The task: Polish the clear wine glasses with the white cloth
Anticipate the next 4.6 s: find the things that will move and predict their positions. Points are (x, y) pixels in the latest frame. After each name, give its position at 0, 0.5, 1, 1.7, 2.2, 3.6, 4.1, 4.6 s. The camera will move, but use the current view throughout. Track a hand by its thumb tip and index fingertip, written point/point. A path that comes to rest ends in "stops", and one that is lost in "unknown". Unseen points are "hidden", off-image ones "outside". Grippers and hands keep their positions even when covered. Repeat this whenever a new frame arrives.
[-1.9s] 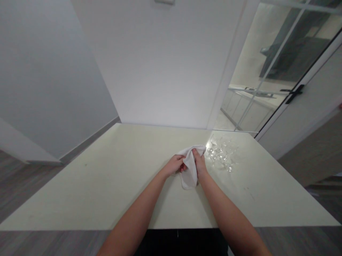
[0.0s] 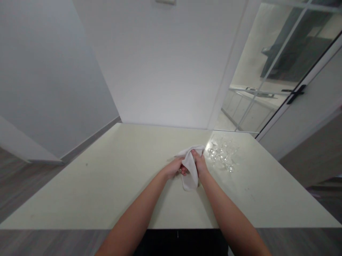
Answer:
clear wine glass: hidden hidden (183, 162) (181, 161) (182, 162) (175, 156) stops
left hand: (189, 161)/(189, 167) (187, 161)/(187, 166) (186, 169)/(179, 161) (184, 163)/(179, 159) (185, 160)/(182, 159) (182, 155)/(179, 150) (185, 158)/(181, 150) (186, 158)/(181, 150)
right hand: (193, 151)/(193, 151) (195, 150)/(193, 151) (184, 162)/(183, 158) (186, 162)/(185, 160) unknown

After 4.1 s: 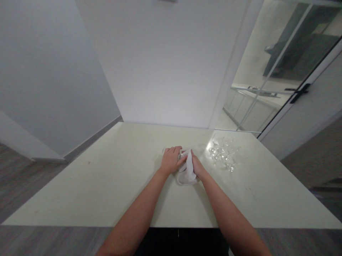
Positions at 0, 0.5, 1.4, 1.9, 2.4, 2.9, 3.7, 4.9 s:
white cloth: (187, 170) (186, 170) (190, 161) (183, 163) (183, 172) (185, 177) (185, 167) (185, 162)
clear wine glass: (177, 155) (177, 155) (178, 148) (180, 150) (181, 152) (181, 152) (178, 148) (180, 150)
left hand: (186, 156)/(182, 149) (187, 157)/(182, 149) (172, 144)/(174, 145) (178, 146)/(183, 148) (182, 148)/(181, 143) (183, 151)/(182, 145) (174, 143)/(171, 137) (186, 154)/(179, 139)
right hand: (191, 152)/(183, 154) (190, 151)/(183, 151) (199, 148)/(190, 148) (180, 160)/(179, 159) (180, 160)/(181, 165) (180, 162)/(178, 164) (191, 150)/(187, 153) (203, 148)/(191, 146)

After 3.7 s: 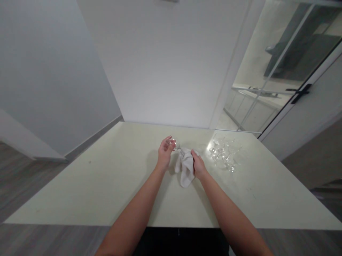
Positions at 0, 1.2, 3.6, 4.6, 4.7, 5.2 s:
white cloth: (185, 167) (186, 162) (171, 172) stops
clear wine glass: (178, 147) (180, 149) (225, 157) stops
left hand: (174, 143)/(171, 137) (186, 154)/(179, 139) (232, 164)/(224, 150) (231, 165)/(222, 152) (231, 165)/(222, 152) (225, 163)/(220, 155)
right hand: (191, 150)/(187, 152) (204, 147)/(191, 146) (177, 161)/(179, 162) stops

